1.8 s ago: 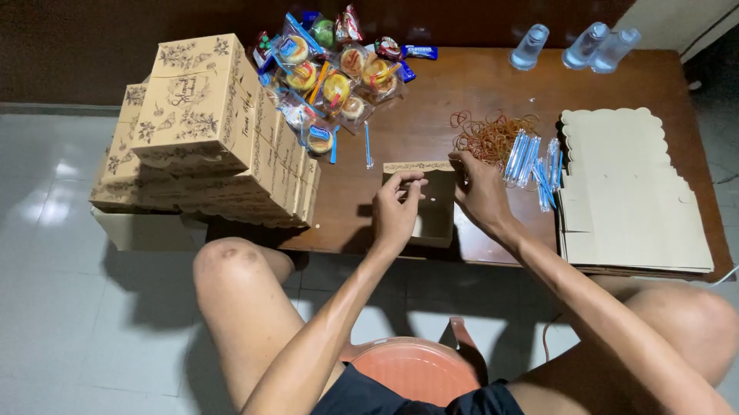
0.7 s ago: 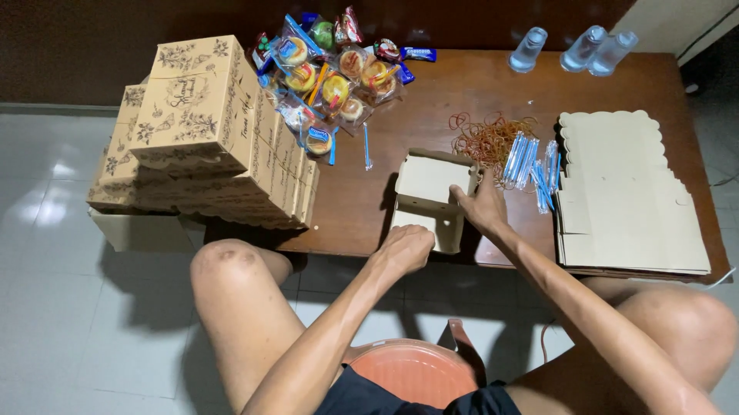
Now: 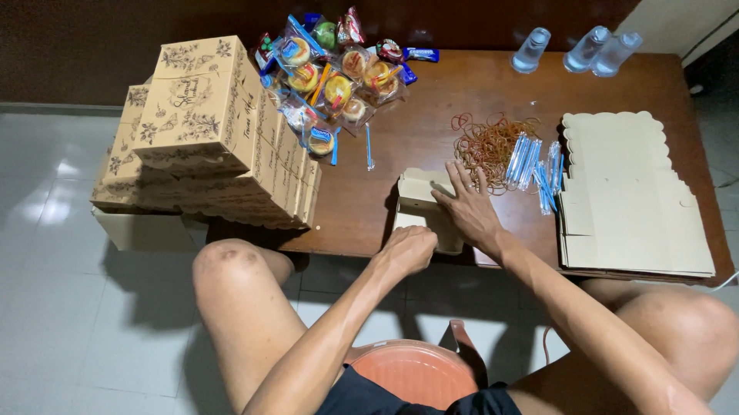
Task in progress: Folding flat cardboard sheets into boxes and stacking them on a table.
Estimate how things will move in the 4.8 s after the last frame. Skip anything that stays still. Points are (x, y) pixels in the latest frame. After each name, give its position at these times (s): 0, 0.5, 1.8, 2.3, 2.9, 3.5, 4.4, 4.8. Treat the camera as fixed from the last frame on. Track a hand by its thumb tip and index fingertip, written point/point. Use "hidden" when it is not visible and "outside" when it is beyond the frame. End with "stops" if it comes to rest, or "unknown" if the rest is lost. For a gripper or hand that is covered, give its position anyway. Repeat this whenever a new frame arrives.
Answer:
clear plastic water cup: (531, 50) (531, 50) (531, 50) (524, 50) (522, 59) (440, 128) (429, 214) (433, 216)
left hand: (424, 247)/(421, 255) (426, 245)/(424, 253) (421, 274)/(417, 233) (426, 267)/(413, 232) (415, 273)/(411, 232) (410, 240)/(389, 200) (436, 266)/(419, 224) (439, 281)/(426, 238)
right hand: (436, 206)/(433, 193) (430, 204)/(433, 181) (522, 67)/(540, 33) (525, 57)/(538, 44) (514, 72)/(526, 50) (449, 124)/(456, 119) (447, 229)/(443, 210) (441, 236)/(439, 203)

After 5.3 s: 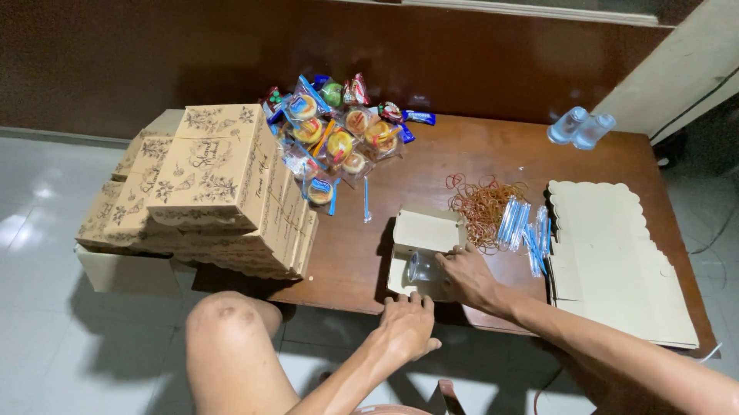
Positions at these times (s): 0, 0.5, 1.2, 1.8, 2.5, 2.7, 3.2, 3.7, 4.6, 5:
round pastry in clear wrapper: (353, 164) (353, 164) (353, 164) (353, 164) (353, 164) (353, 164) (362, 166) (383, 195) (417, 245) (406, 260)
left hand: (440, 343)/(426, 298) (441, 344)/(427, 297) (432, 287)/(420, 264) (374, 231)/(371, 207) (348, 178)/(347, 171) (349, 168)/(344, 162) (354, 175)/(356, 171) (371, 201)/(368, 203) (402, 251)/(403, 251) (399, 265)/(397, 266)
right hand: (448, 281)/(438, 260) (439, 281)/(441, 264) (445, 283)/(444, 259) (453, 276)/(455, 260) (471, 272)/(474, 265) (472, 270)/(477, 268) (475, 271)/(480, 265) (461, 270)/(467, 265) (448, 282)/(448, 267) (438, 281)/(442, 265)

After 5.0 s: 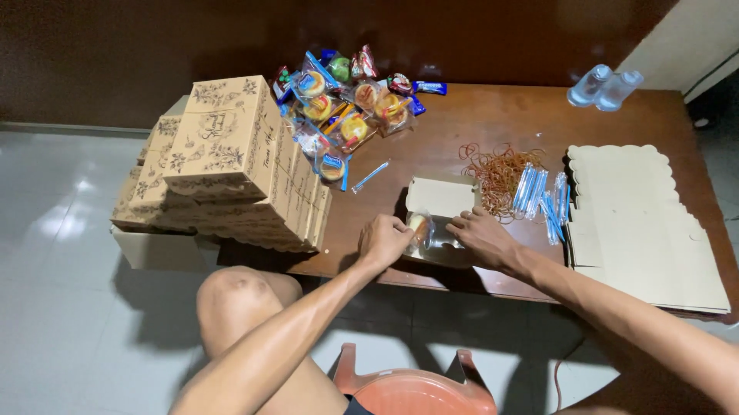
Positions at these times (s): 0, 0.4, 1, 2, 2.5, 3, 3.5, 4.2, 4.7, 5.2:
wrapped blue straw: hidden hidden hidden hidden hidden hidden (544, 205) (443, 242) stops
left hand: (410, 234)/(409, 235) (419, 239)/(408, 224) (430, 262)/(419, 233) (428, 287)/(418, 237) (426, 266)/(423, 233) (423, 253)/(418, 236) (420, 250)/(414, 240) stops
right hand: (451, 250)/(455, 235) (451, 252)/(452, 234) (440, 264)/(424, 228) (436, 266)/(422, 222) (436, 248)/(429, 208) (534, 209)/(541, 208) (551, 228)/(555, 230) (466, 253)/(466, 248) (447, 249)/(454, 234) (474, 211)/(489, 206)

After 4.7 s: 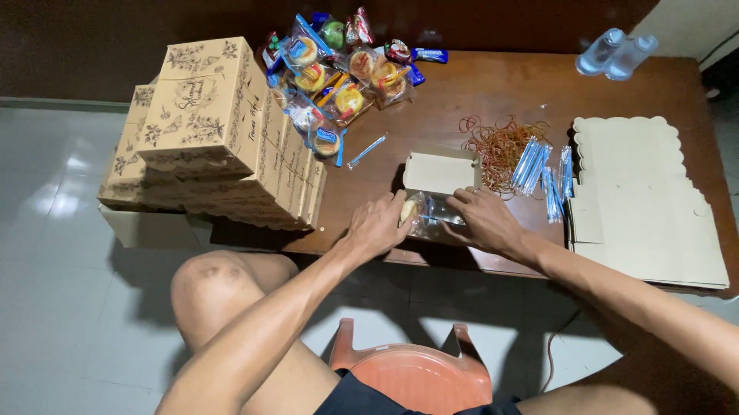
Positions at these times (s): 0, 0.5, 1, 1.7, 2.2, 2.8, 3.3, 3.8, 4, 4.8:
floral printed cardboard box: (440, 196) (441, 199) (441, 195) (438, 207) (436, 208) (436, 211) (436, 209) (435, 209) (436, 209) (431, 201)
left hand: (411, 221)/(402, 206) (413, 225)/(394, 222) (415, 229)/(396, 216) (404, 201)/(388, 197) (408, 216)/(394, 208) (408, 214)/(400, 218) (410, 207)/(402, 214) (406, 216)/(389, 210) (404, 215)/(397, 209) (405, 220)/(388, 205)
right hand: (446, 228)/(453, 212) (474, 188)/(489, 183) (476, 164)/(480, 169) (457, 208)/(474, 197) (462, 213)/(471, 224) (462, 215)/(466, 227) (462, 218)/(467, 228) (462, 225)/(473, 228) (456, 224)/(463, 227) (448, 210)/(468, 203)

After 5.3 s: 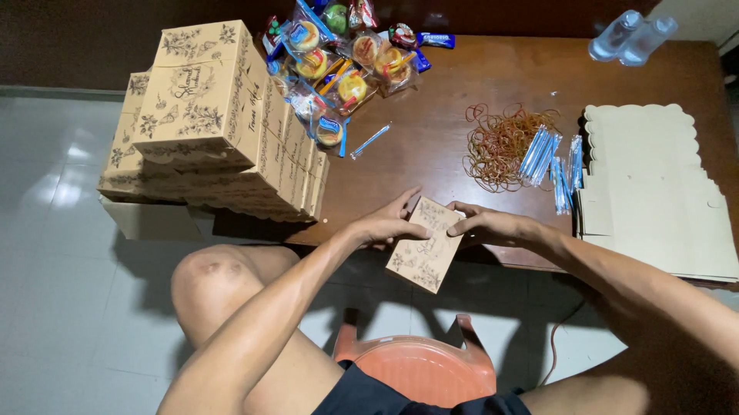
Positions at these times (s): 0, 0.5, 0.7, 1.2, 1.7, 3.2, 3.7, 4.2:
floral printed cardboard box: (425, 243) (433, 235) (428, 220) (415, 188) (420, 180) (390, 200) (401, 205) (405, 200)
left hand: (434, 237)/(424, 185) (436, 232)/(426, 191) (435, 218)/(418, 177) (411, 169)/(393, 157) (414, 162)/(400, 148) (381, 182)/(380, 162) (396, 186)/(394, 167) (390, 180)/(393, 168)
right hand: (446, 234)/(439, 218) (448, 220)/(430, 211) (454, 175)/(455, 191) (499, 184)/(504, 180) (515, 153)/(522, 152) (512, 168)/(513, 163) (491, 144)/(492, 139) (480, 114)/(482, 118)

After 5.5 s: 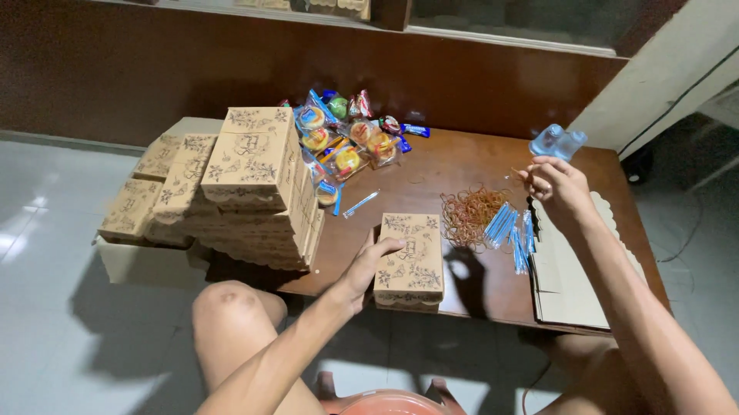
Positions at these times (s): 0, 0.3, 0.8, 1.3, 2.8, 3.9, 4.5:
floral printed cardboard box: (410, 258) (407, 263) (404, 262) (414, 262) (415, 263) (421, 273) (421, 278)
orange rubber band: (518, 174) (511, 181) (508, 188) (497, 192) (501, 191) (461, 229) (457, 232)
left hand: (404, 240)/(399, 226) (404, 245)/(397, 231) (403, 248)/(391, 232) (416, 248)/(403, 232) (415, 249)/(401, 232) (417, 253)/(418, 234) (415, 257)/(423, 233)
right hand: (528, 168)/(533, 158) (524, 182)/(527, 175) (512, 186)/(515, 180) (499, 196)/(511, 179) (497, 189)/(506, 179) (466, 222)/(461, 222) (439, 239)/(431, 238)

